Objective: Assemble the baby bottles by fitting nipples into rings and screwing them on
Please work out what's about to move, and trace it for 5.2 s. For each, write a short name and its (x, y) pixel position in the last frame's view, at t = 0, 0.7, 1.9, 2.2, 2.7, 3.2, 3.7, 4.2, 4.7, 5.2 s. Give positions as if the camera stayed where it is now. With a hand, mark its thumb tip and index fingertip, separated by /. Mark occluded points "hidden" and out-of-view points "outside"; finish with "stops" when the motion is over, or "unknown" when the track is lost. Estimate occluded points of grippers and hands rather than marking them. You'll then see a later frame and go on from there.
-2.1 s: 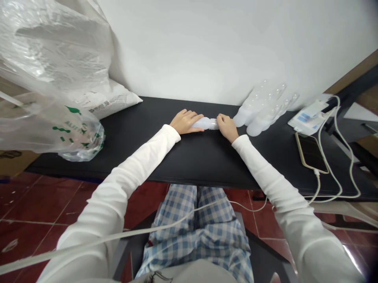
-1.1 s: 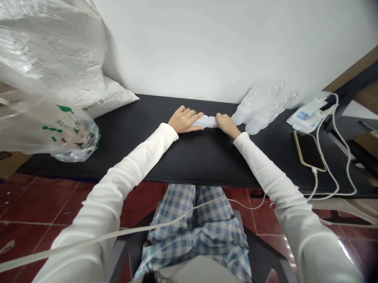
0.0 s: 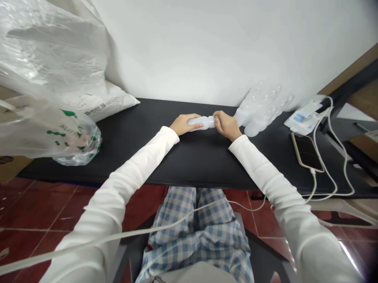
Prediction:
assembled translucent baby bottle: (204, 123) (206, 123) (198, 109) (202, 107) (209, 104) (217, 100) (224, 99) (236, 103) (240, 104) (240, 104)
left hand: (203, 125)/(202, 119) (205, 130)/(203, 115) (201, 122)/(197, 115) (200, 128)/(198, 119) (200, 128)/(199, 115) (201, 128)/(199, 119) (200, 128)/(199, 120) (200, 127)/(199, 121) (200, 127)/(199, 121) (190, 118)/(188, 114)
right hand: (214, 117)/(212, 117) (218, 113)/(215, 121) (208, 122)/(204, 113) (202, 128)/(191, 120) (205, 125)/(201, 118) (207, 123)/(206, 119) (202, 119)/(204, 114) (211, 115)/(216, 114) (215, 115)/(219, 115) (212, 116)/(212, 115)

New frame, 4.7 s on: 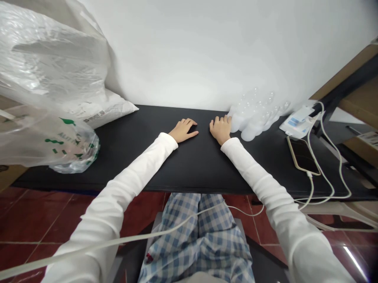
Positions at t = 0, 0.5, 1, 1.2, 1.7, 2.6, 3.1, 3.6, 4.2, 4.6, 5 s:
translucent baby bottle body: (237, 122) (237, 122) (237, 122) (237, 122) (237, 122) (224, 124) (194, 125) (190, 124) (185, 122) stops
translucent screw ring: hidden hidden hidden hidden hidden hidden (208, 124) (202, 124) (198, 122) (201, 124) (199, 120)
left hand: (198, 132)/(197, 126) (188, 124)/(186, 119) (186, 123)/(183, 118) (186, 124)/(183, 118) (186, 124)/(183, 118) (189, 122)/(187, 117) (197, 124)/(191, 114) unknown
right hand: (212, 120)/(216, 120) (210, 122)/(210, 121) (210, 122)/(210, 120) (210, 121)/(210, 120) (238, 106)/(247, 88) (224, 107)/(224, 102) (211, 114)/(211, 123) (207, 116)/(209, 127) (205, 128)/(197, 125) (203, 126)/(203, 118) (202, 125)/(201, 119)

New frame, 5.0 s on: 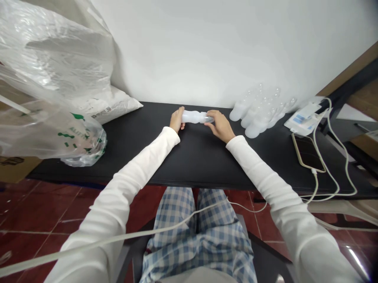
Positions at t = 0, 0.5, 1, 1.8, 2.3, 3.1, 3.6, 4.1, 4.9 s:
translucent baby bottle body: (191, 116) (187, 113) (183, 105) (182, 99) stops
clear dome bottle cap: (210, 119) (216, 117) (213, 119) (213, 121) (218, 118) (210, 120) (206, 122) (210, 122) (204, 122)
translucent screw ring: (203, 117) (209, 115) (206, 120) (207, 124) (211, 121) (202, 120) (199, 122) (203, 122) (198, 122)
left hand: (185, 105)/(184, 113) (180, 104)/(180, 112) (186, 111)/(176, 105) (184, 111)/(176, 102) (209, 120)/(209, 123) (201, 120)/(197, 121) (200, 116)/(194, 121) (202, 119)/(200, 122) (198, 114)/(195, 122)
right hand: (206, 122)/(205, 116) (213, 120)/(207, 120) (206, 120)/(209, 113) (206, 120)/(210, 119) (213, 113)/(215, 117) (203, 120)/(205, 119) (206, 126)/(200, 128) (205, 119)/(206, 119) (203, 129)/(198, 123)

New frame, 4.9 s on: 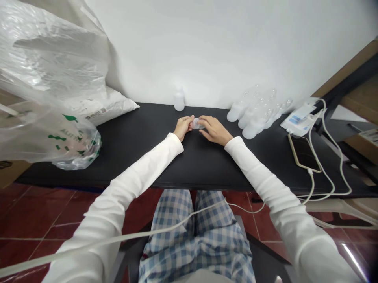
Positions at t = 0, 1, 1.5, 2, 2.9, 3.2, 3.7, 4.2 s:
clear dome bottle cap: (202, 123) (228, 121) (230, 123) stops
translucent screw ring: (196, 123) (193, 120) (199, 121) (203, 123) (193, 122) (195, 122) (194, 121) (195, 117)
clear silicone nipple: hidden (199, 120) (204, 122) (209, 123) (203, 122) (209, 119) (211, 123) (211, 119)
left hand: (196, 115)/(193, 123) (192, 113)/(190, 120) (200, 117)/(197, 122) (209, 126)/(207, 118) (193, 109)/(193, 121) (201, 123)/(193, 119) (195, 124)/(191, 120) (208, 131)/(212, 125)
right hand: (201, 130)/(196, 124) (219, 120)/(220, 116) (207, 121)/(207, 118) (202, 127)/(208, 125) (205, 125)/(201, 121) (212, 122)/(208, 117) (212, 122)/(210, 117) (262, 96)/(262, 93)

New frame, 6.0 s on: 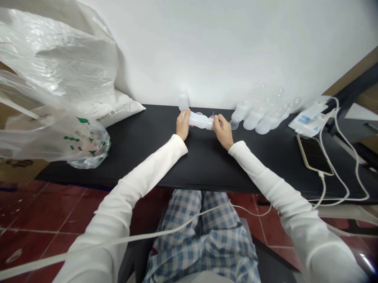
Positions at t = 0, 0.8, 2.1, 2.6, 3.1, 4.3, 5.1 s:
translucent baby bottle body: (197, 120) (192, 118) (172, 105) stops
clear cap with ring and nipple: (212, 124) (209, 122) (214, 121) (215, 122) (212, 121) (212, 121) (202, 125)
left hand: (189, 104)/(193, 114) (185, 103)/(186, 117) (177, 113)/(168, 108) (184, 114)/(182, 112) (209, 120)/(204, 125) (213, 121)/(208, 124) (202, 120)/(200, 123)
right hand: (214, 114)/(215, 125) (205, 128)/(207, 121) (212, 124)/(215, 117) (213, 121)/(219, 120) (213, 113)/(218, 122) (215, 115)/(215, 120) (209, 129)/(199, 126)

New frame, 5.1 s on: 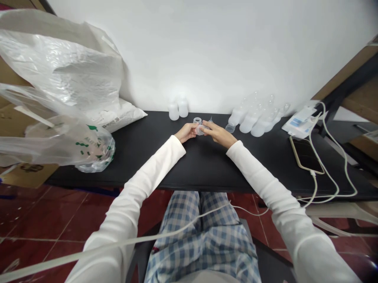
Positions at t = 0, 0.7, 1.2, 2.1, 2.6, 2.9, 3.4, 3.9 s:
clear cap with ring and nipple: (201, 130) (207, 125) (201, 127) (201, 128) (209, 126) (206, 128) (201, 130) (208, 128)
left hand: (200, 125)/(199, 128) (206, 125)/(203, 130) (200, 124)/(196, 128) (201, 126)/(196, 128) (210, 126)/(206, 129) (204, 121)/(199, 130) (202, 121)/(197, 130) (208, 124)/(203, 131)
right hand: (208, 133)/(198, 130) (210, 120)/(213, 126) (207, 131)/(201, 129) (206, 132)/(201, 130) (210, 124)/(213, 126) (206, 126)/(210, 129) (209, 132)/(200, 133) (210, 123)/(210, 128)

